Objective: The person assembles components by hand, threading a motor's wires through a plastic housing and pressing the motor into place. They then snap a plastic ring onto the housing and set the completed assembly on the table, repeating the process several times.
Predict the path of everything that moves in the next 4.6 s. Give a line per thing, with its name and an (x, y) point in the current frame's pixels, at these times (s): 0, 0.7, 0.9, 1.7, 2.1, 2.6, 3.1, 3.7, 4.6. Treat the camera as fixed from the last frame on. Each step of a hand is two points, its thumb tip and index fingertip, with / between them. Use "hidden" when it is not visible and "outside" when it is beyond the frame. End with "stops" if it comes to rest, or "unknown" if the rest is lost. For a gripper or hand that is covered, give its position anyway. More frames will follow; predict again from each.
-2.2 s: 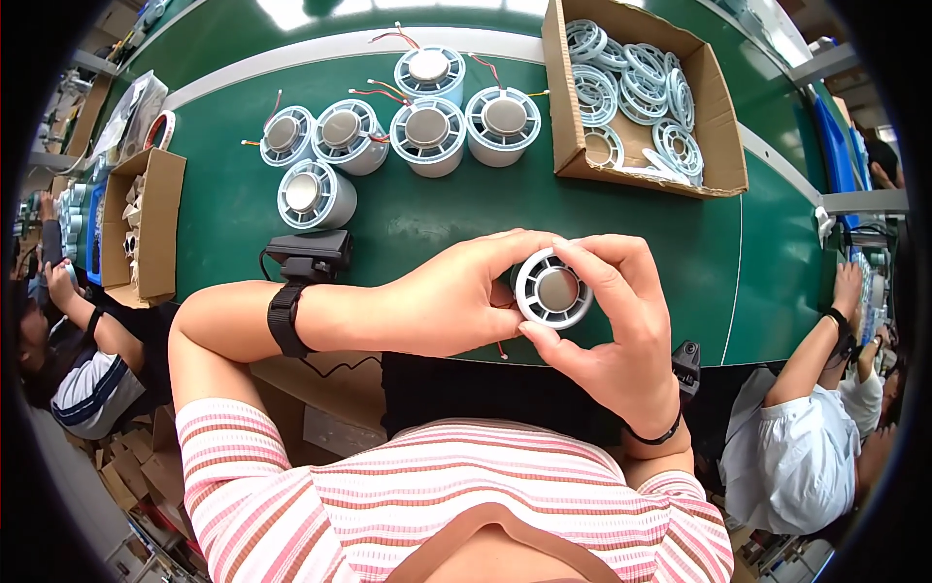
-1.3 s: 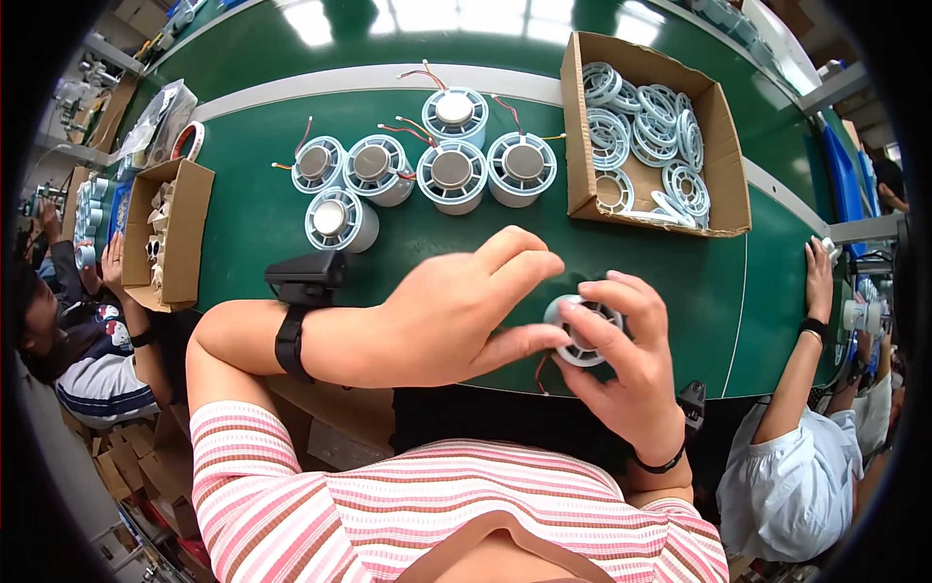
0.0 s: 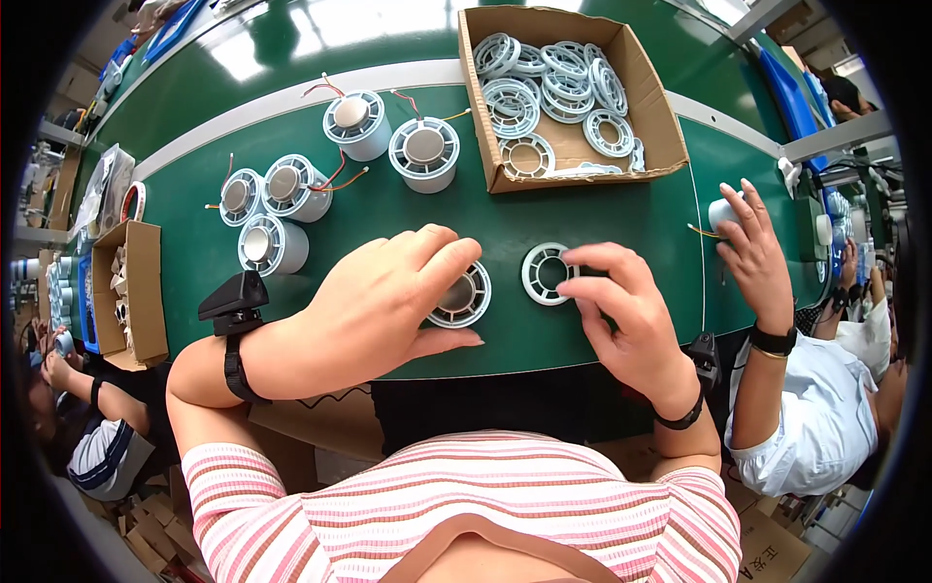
light blue motor housing with wires: (457, 293) (499, 292) (502, 293) (509, 298) (694, 232) (732, 223) stops
light blue motor housing with wires: (424, 153) (424, 153) (424, 153) (424, 153) (437, 158) (476, 265) (468, 285) (480, 289) (500, 299)
light blue spoked plastic ring: (550, 274) (570, 280) (509, 293) (512, 299) (702, 232) (743, 221) stops
light blue spoked plastic ring: hidden hidden hidden hidden hidden (520, 101) (567, 265) (558, 275) (507, 300)
left hand: (456, 335)/(479, 253) (490, 333)/(511, 256) (488, 332)/(512, 251) (501, 319)/(518, 273) (430, 206)/(448, 142) (487, 297)/(495, 222) (473, 329)/(485, 245) (476, 330)/(498, 251) (492, 339)/(523, 257)
right hand: (568, 307)/(562, 282) (545, 319)/(559, 251) (503, 327)/(506, 254) (504, 332)/(492, 273) (670, 225)/(675, 194) (544, 111)/(530, 100) (601, 257)/(591, 225) (553, 317)/(551, 252) (504, 342)/(514, 274)

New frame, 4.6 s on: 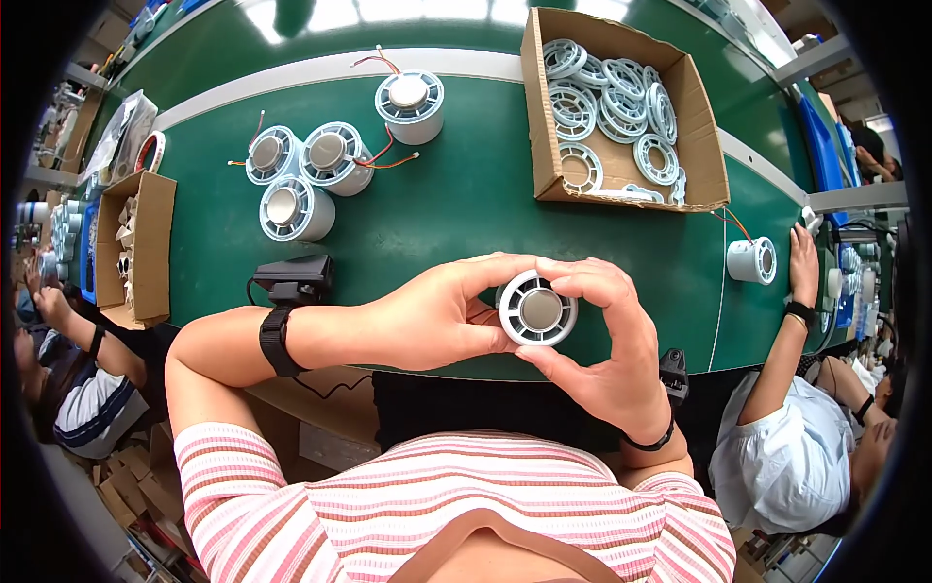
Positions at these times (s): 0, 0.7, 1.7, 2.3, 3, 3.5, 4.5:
light blue motor housing with wires: (534, 306) (533, 311) (536, 307) (703, 257) (760, 268) (799, 278) hidden
light blue motor housing with wires: (336, 157) (336, 157) (336, 157) (337, 149) (491, 227) (512, 259) (539, 303)
light blue spoked plastic ring: (539, 308) (507, 309) (539, 310) (717, 256) hidden hidden hidden
light blue spoked plastic ring: (575, 169) (575, 169) (575, 169) (575, 169) (613, 130) (590, 289) (543, 304)
left hand: (515, 344)/(556, 265) (465, 333)/(520, 266) (528, 316)/(548, 268) (358, 160)/(351, 117) (490, 261)/(496, 181) (501, 300)/(536, 220) (517, 338)/(553, 261)
right hand: (527, 348)/(553, 283) (497, 347)/(534, 286) (525, 354)/(555, 284) (684, 271)/(706, 226) (620, 138)/(619, 119) (583, 325)/(581, 285) (520, 343)/(553, 266)

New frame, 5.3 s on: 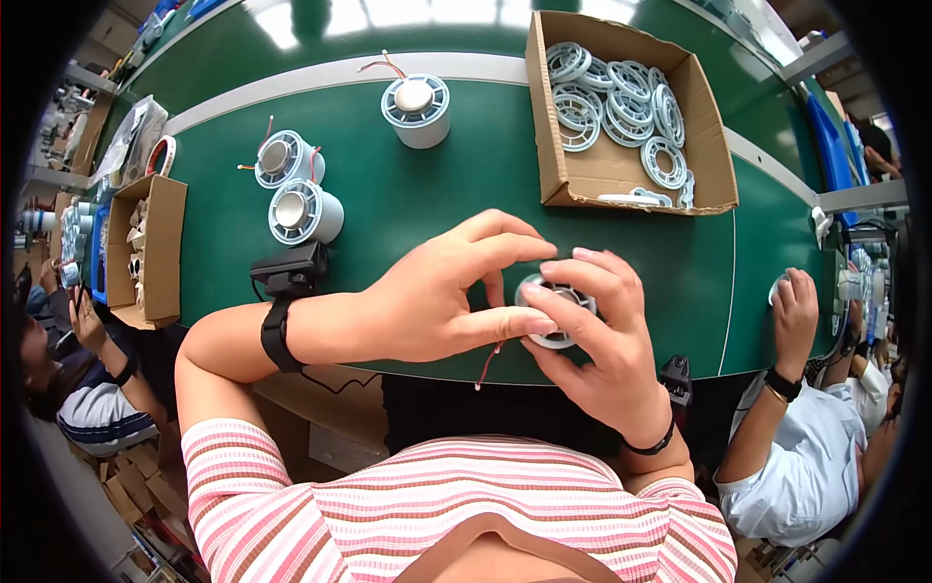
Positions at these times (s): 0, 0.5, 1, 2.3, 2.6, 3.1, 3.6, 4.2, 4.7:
light blue motor housing with wires: (555, 308) (779, 255) hidden hidden hidden hidden hidden hidden hidden
light blue motor housing with wires: (417, 109) (453, 149) (511, 262) (537, 310) (539, 312) (539, 316) (565, 324) hidden hidden
light blue motor housing with wires: (304, 213) (304, 213) (304, 213) (304, 213) (304, 213) (304, 213) (304, 213) (372, 205) (495, 229)
light blue spoked plastic ring: (558, 310) (782, 256) hidden hidden hidden hidden hidden hidden hidden
light blue spoked plastic ring: hidden hidden (642, 167) (542, 311) (543, 313) (541, 319) (573, 325) hidden hidden
light blue spoked plastic ring: hidden hidden hidden (662, 161) (662, 161) (662, 161) (662, 161) (662, 161) (684, 211)
left hand: (520, 319)/(547, 257) (450, 185)/(467, 123) (512, 299)/(537, 228) (531, 347)/(561, 272) (530, 351)/(563, 278) (525, 342)/(556, 287) (476, 317)/(513, 243) (346, 227)/(400, 163) (489, 256)/(529, 190)
right hand: (545, 336)/(544, 286) (694, 222)/(692, 177) (654, 186)/(643, 155) (531, 351)/(554, 272) (535, 347)/(557, 285) (537, 356)/(568, 312) (569, 347)/(570, 290) (692, 164)/(702, 130) (700, 211)/(688, 183)

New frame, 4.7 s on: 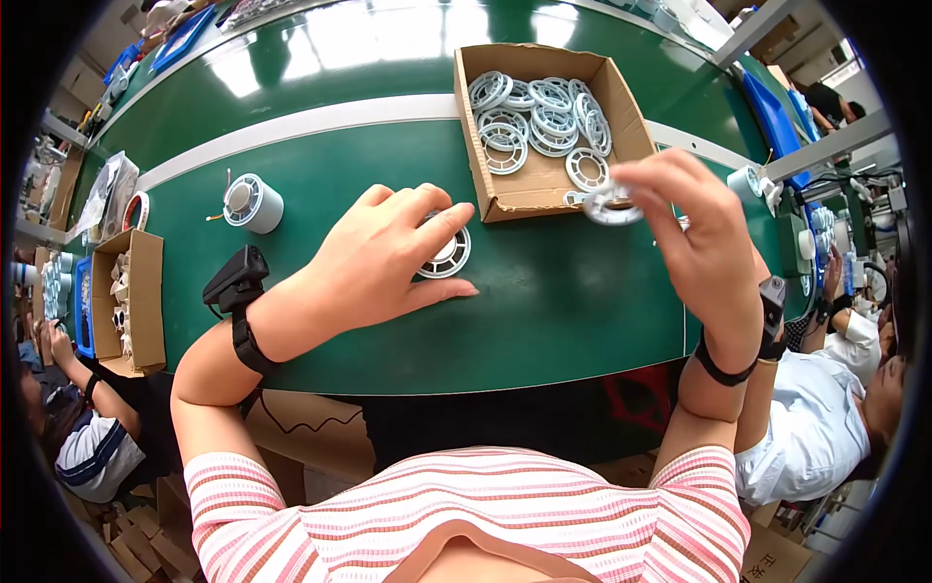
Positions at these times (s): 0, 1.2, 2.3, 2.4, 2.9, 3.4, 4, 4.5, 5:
light blue motor housing with wires: (441, 248) (500, 302) (559, 298) (614, 269) (653, 252) (691, 235) (691, 235) (691, 235) hidden
light blue motor housing with wires: (252, 203) (252, 203) (252, 203) (261, 204) (465, 261) (458, 278) (485, 294) (492, 306) (493, 306)
light blue spoked plastic ring: (615, 201) (501, 301) (569, 296) (627, 265) (666, 248) (706, 230) (706, 230) hidden hidden
light blue spoked plastic ring: hidden hidden hidden hidden hidden (572, 260) (549, 289) (496, 307) (494, 309)
left hand: (442, 275)/(469, 209) (498, 341)/(520, 269) (354, 237)/(371, 182) (270, 216)/(284, 158) (454, 294)/(474, 228) (455, 313)/(482, 247) (477, 334)/(502, 264) (483, 339)/(513, 271) (484, 330)/(509, 284)
right hand: (632, 199)/(615, 175) (504, 342)/(518, 249) (569, 321)/(562, 273) (616, 294)/(619, 248) (577, 126)/(573, 107) (586, 285)/(579, 248) (539, 330)/(549, 254) (498, 342)/(502, 257) (493, 343)/(497, 263)

